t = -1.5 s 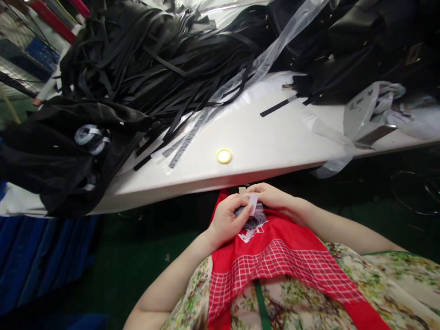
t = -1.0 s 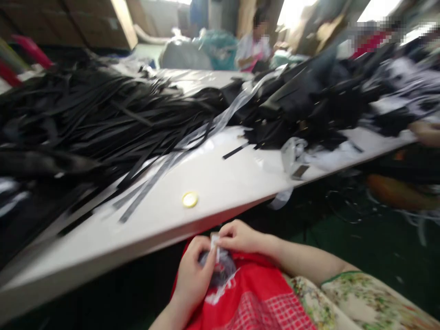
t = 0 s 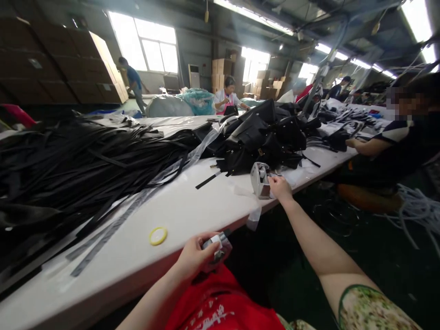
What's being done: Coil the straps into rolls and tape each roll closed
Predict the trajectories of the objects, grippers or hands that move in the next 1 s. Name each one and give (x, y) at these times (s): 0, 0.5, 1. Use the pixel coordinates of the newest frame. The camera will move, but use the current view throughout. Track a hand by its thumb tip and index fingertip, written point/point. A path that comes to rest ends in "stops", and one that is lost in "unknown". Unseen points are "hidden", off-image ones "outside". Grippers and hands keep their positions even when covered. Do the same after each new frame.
plastic-sleeved black strap: (217, 250) (229, 232) (222, 233)
white paper strip: (216, 241) (228, 226) (220, 229)
left hand: (224, 245)/(223, 240) (232, 225)/(231, 223) (226, 231)/(223, 224)
right hand: (269, 180)/(267, 183) (266, 193)/(265, 199) (226, 233)/(224, 243)

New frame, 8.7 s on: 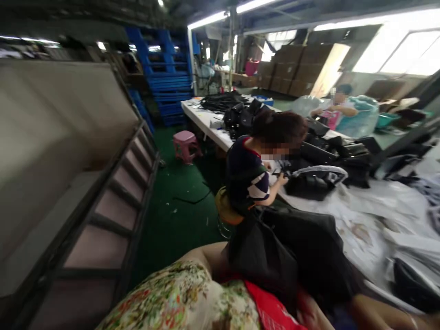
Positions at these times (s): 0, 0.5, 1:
black fabric bag: hidden (153, 198) (149, 160)

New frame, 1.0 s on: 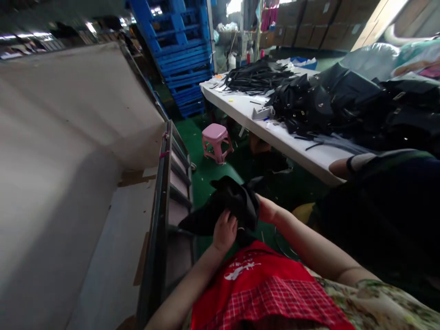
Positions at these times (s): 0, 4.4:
black fabric bag: (225, 207) (225, 87)
left hand: (236, 225)/(240, 221) (222, 77)/(224, 78)
right hand: (246, 197)/(241, 202) (246, 86)/(248, 85)

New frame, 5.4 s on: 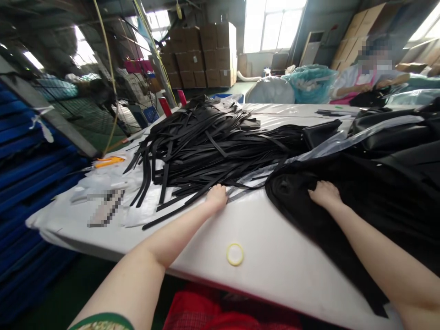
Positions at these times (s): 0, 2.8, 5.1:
black fabric bag: (337, 211) (394, 265) (394, 265)
plastic-sleeved black strap: (275, 169) hidden outside

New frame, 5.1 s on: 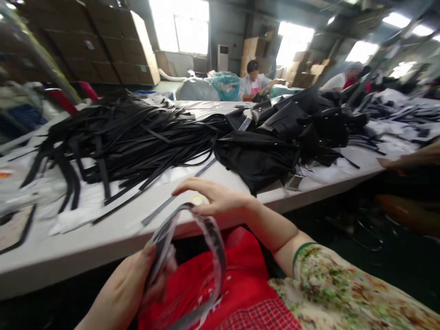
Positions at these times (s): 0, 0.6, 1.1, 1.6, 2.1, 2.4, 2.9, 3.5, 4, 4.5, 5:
plastic-sleeved black strap: (199, 220) (197, 220) (179, 228) (221, 232) (236, 248) (246, 254) (249, 240) (241, 240) (227, 256) (228, 253) (232, 246)
white paper strip: hidden hidden hidden hidden hidden hidden hidden (289, 191) (247, 242) (231, 243) (236, 239)
right hand: (186, 221)/(174, 211) (195, 238)/(197, 263) (192, 264)/(190, 278) (229, 224)/(220, 227) (233, 259)/(237, 253) (288, 200)/(284, 200) (303, 188)/(299, 189) (306, 197)/(304, 193) (259, 238)/(254, 235) (232, 235)/(232, 235) (230, 233)/(233, 241)

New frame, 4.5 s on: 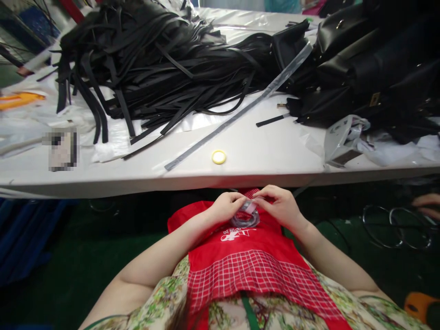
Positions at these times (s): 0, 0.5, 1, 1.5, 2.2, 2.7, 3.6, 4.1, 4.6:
plastic-sleeved black strap: (245, 214) (250, 209) (252, 199) (266, 203) (288, 174) (292, 169) (290, 170) (283, 174) (279, 172)
white paper strip: (249, 206) (255, 204) (254, 193) (269, 199) (288, 171) (290, 167) (294, 168) (285, 173) (280, 171)
left hand: (248, 198)/(249, 206) (254, 206)/(254, 210) (254, 197)/(249, 196) (275, 204)/(266, 200) (295, 171)/(284, 172) (296, 169)/(289, 166) (290, 175)/(290, 171) (285, 178)/(284, 159) (281, 175)/(283, 166)
right hand: (253, 201)/(252, 200) (250, 197)/(250, 204) (261, 185)/(256, 195) (272, 195)/(264, 193) (366, 144)/(358, 145) (358, 146)/(349, 152) (309, 166)/(300, 169) (294, 174)/(286, 179) (286, 175)/(280, 181)

